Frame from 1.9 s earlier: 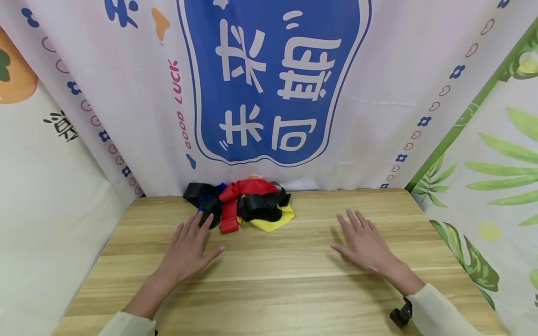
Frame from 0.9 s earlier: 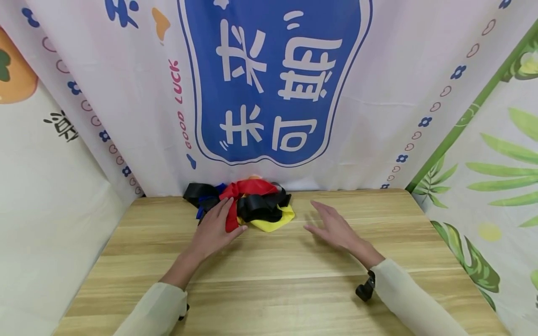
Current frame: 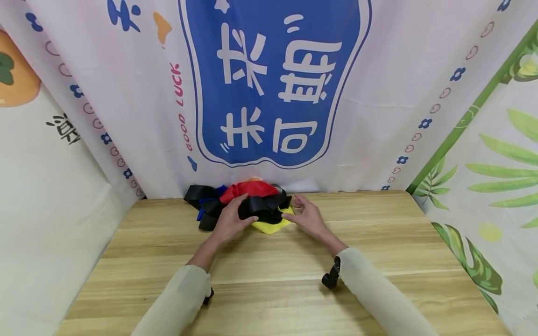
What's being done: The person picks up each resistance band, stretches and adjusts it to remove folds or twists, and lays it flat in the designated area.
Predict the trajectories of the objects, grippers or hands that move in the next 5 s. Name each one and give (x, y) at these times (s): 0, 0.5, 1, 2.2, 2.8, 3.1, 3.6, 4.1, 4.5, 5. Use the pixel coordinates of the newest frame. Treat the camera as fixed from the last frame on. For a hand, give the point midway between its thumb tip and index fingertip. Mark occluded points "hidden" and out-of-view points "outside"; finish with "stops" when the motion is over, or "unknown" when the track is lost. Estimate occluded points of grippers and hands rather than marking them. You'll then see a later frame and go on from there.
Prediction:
black resistance band: (264, 203) (265, 204) (265, 205) (263, 205) (268, 202) (273, 200) (276, 199) (281, 197) (285, 195) (291, 198)
left hand: (245, 206) (248, 204) (250, 203) (250, 206) (256, 203) (255, 203) (257, 202) (260, 201) (265, 197) (273, 193)
right hand: (280, 203) (270, 202) (264, 202) (267, 198) (271, 191) (275, 186) (276, 184) (283, 181) (290, 177) (293, 174)

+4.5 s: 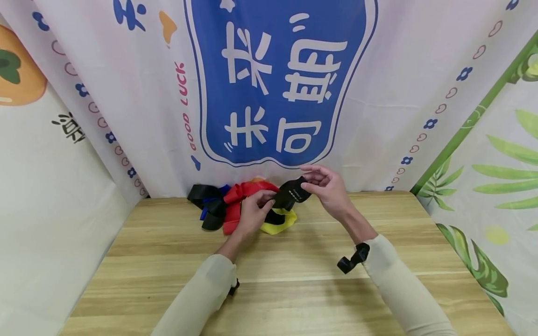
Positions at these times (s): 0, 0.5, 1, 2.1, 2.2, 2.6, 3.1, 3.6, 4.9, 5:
black resistance band: (289, 195) (295, 198) (303, 208) (315, 210) (316, 210) (318, 209) (319, 214) (323, 221) (339, 234) (340, 234)
left hand: (268, 196) (276, 193) (291, 203) (299, 223) (299, 224) (299, 223) (301, 221) (306, 224) (324, 259) (326, 260)
right hand: (294, 177) (297, 174) (301, 172) (318, 169) (320, 169) (324, 172) (329, 173) (332, 176) (342, 184) (343, 184)

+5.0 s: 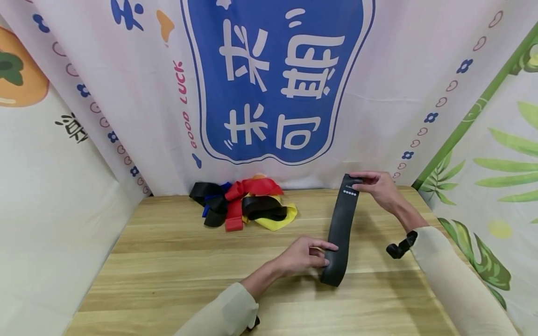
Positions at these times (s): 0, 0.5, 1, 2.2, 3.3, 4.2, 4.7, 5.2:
black resistance band: (340, 230) (352, 238) (361, 245) (354, 259) (358, 262) (357, 253) stops
left hand: (326, 256) (343, 268) (355, 281) (365, 295) (371, 294) (343, 288) (305, 254) (279, 220)
right hand: (343, 180) (348, 189) (351, 199) (339, 212) (341, 212) (336, 206) (325, 205) (305, 209)

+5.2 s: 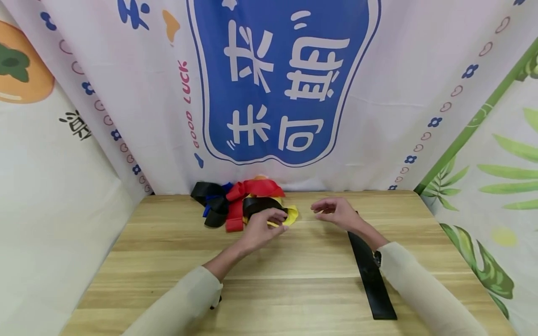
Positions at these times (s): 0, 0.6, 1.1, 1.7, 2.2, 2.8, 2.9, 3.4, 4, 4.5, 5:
left hand: (280, 222) (262, 205) (261, 206) (263, 205) (262, 206) (260, 206) (260, 206) (256, 205) (246, 204) (238, 204) (237, 203)
right hand: (306, 211) (290, 214) (280, 216) (279, 218) (278, 219) (278, 218) (277, 217) (280, 216) (290, 217) (293, 220) (292, 221)

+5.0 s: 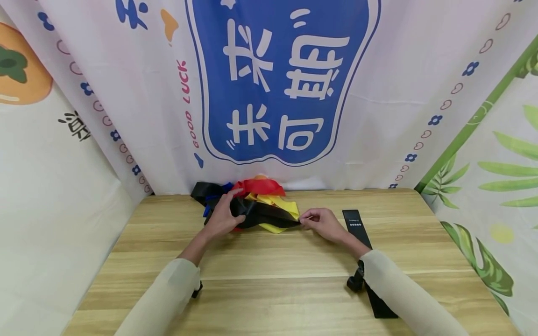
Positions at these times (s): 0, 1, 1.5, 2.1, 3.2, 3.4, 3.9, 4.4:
black resistance band: (261, 213) (261, 210) (262, 212) (267, 215) (279, 219) (281, 222) (287, 227) (296, 229)
left hand: (237, 203) (229, 205) (220, 206) (218, 209) (223, 211) (224, 210) (232, 206) (247, 201)
right hand: (292, 221) (292, 222) (295, 223) (301, 218) (318, 223) (319, 227) (323, 235) (326, 249)

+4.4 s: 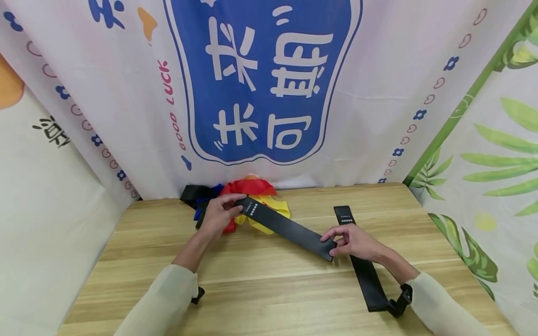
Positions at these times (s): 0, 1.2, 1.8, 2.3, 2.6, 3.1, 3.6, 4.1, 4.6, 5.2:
black resistance band: (288, 229) (309, 239) (320, 245) (331, 254) (334, 255) (337, 258) stops
left hand: (237, 202) (275, 196) (290, 200) (303, 207) (308, 209) (314, 212) (315, 212) (316, 212) (315, 211) (313, 208)
right hand: (318, 247) (328, 272) (336, 282) (345, 292) (348, 294) (348, 297) (347, 300) (348, 300) (348, 300) (341, 281)

